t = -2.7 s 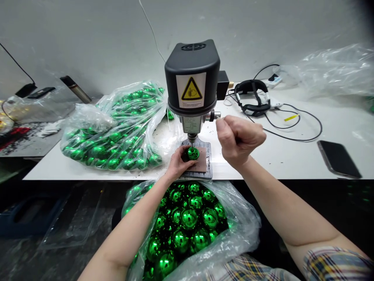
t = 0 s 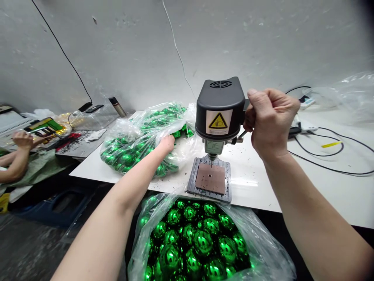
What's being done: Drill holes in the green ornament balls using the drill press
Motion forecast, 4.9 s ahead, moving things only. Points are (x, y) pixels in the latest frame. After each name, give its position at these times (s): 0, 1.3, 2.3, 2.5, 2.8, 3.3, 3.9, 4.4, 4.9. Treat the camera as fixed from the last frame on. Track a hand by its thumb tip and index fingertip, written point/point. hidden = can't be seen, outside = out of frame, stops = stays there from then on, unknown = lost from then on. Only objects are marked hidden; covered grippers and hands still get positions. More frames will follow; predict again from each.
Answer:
shiny green ornament ball: hidden (197, 165) (210, 168) (212, 171) stops
drill press lever with red knob: (247, 129) (249, 127) (249, 125) (249, 125) (250, 126) (250, 131) (249, 142) (246, 152) (246, 145)
left hand: (180, 142)/(180, 138) (195, 162)/(196, 156) (213, 175)/(209, 162) (215, 179)/(211, 165) (217, 178)/(211, 165) stops
right hand: (249, 93)/(261, 117) (251, 90)/(264, 115) (248, 84)/(260, 102) (248, 82)/(259, 102) (250, 77)/(261, 105) (253, 89)/(265, 119) (251, 118)/(263, 146) (244, 153)/(260, 175) (251, 129)/(261, 155)

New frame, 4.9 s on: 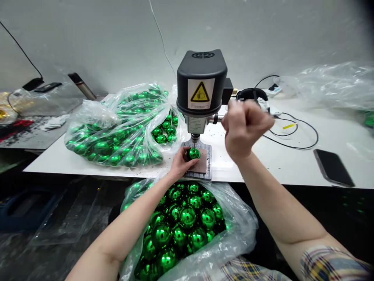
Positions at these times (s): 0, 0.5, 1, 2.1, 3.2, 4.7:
shiny green ornament ball: hidden hidden hidden (168, 148) (190, 149) (195, 153)
drill press lever with red knob: (226, 120) (228, 109) stops
left hand: (199, 159)/(192, 149) (164, 273)/(167, 246) (166, 228)/(164, 221) (167, 145)/(167, 142) (193, 155)/(187, 144) (200, 159)/(191, 150)
right hand: (230, 103)/(237, 129) (232, 69)/(239, 88) (232, 69)/(240, 91) (231, 59)/(240, 94) (231, 56)/(244, 84) (233, 50)/(242, 87)

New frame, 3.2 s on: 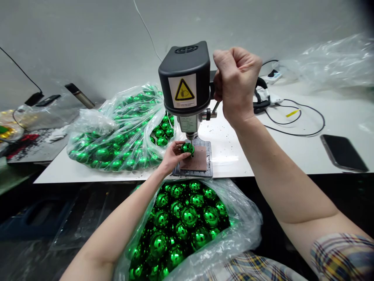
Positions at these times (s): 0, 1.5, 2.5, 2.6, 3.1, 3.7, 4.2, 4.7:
shiny green ornament ball: (188, 149) (193, 152) (193, 152) (193, 152) (182, 157) hidden hidden hidden
drill press lever with red knob: (219, 100) (219, 103) (219, 124) (219, 124) (219, 100) stops
left hand: (191, 154)/(185, 144) (199, 158)/(190, 149) (199, 158)/(190, 149) (199, 158)/(190, 149) (190, 163)/(179, 155) outside/(168, 268) (171, 146)/(168, 140) (169, 150)/(162, 138)
right hand: (213, 50)/(230, 77) (213, 42)/(228, 80) (213, 125)/(229, 146) (212, 131)/(229, 151) (218, 51)/(226, 71) (216, 52)/(226, 75) (216, 54)/(227, 81) (215, 36)/(228, 81)

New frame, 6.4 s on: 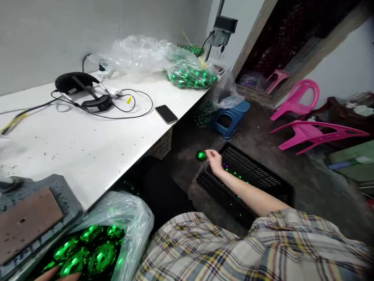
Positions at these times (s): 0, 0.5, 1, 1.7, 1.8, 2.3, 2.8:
open clear bag of green balls: (96, 246) outside outside outside outside outside outside
right hand: (203, 150)/(204, 151) (159, 224)/(147, 215) (127, 255)/outside outside outside outside outside

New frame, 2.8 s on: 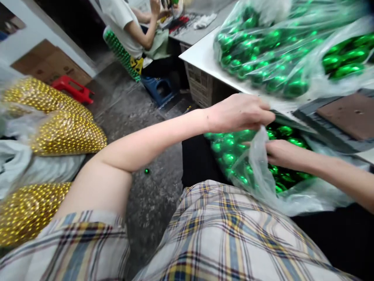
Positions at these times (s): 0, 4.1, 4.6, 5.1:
open clear bag of green balls: (272, 165) (281, 159) (273, 158) (273, 156)
right hand: (252, 157)/(246, 152) (369, 185)/outside (363, 172)/(348, 149) (363, 160)/(354, 159)

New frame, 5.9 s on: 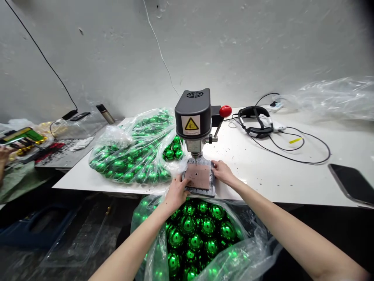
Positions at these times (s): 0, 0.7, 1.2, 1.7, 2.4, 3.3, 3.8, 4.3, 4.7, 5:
shiny green ornament ball: hidden hidden (176, 147) (184, 164) (182, 175) (185, 164) (193, 167) (196, 169) stops
left hand: (187, 192)/(189, 182) (177, 155)/(179, 153) (178, 153)/(179, 149) (179, 160)/(180, 157) (174, 169)/(181, 167) (189, 167)/(184, 159) (195, 171)/(191, 161) (201, 175)/(196, 163) stops
right hand: (208, 167)/(210, 165) (215, 166)/(212, 161) (228, 165)/(225, 164) (245, 101)/(237, 101) (214, 94)/(216, 109) (220, 86)/(215, 96) unknown

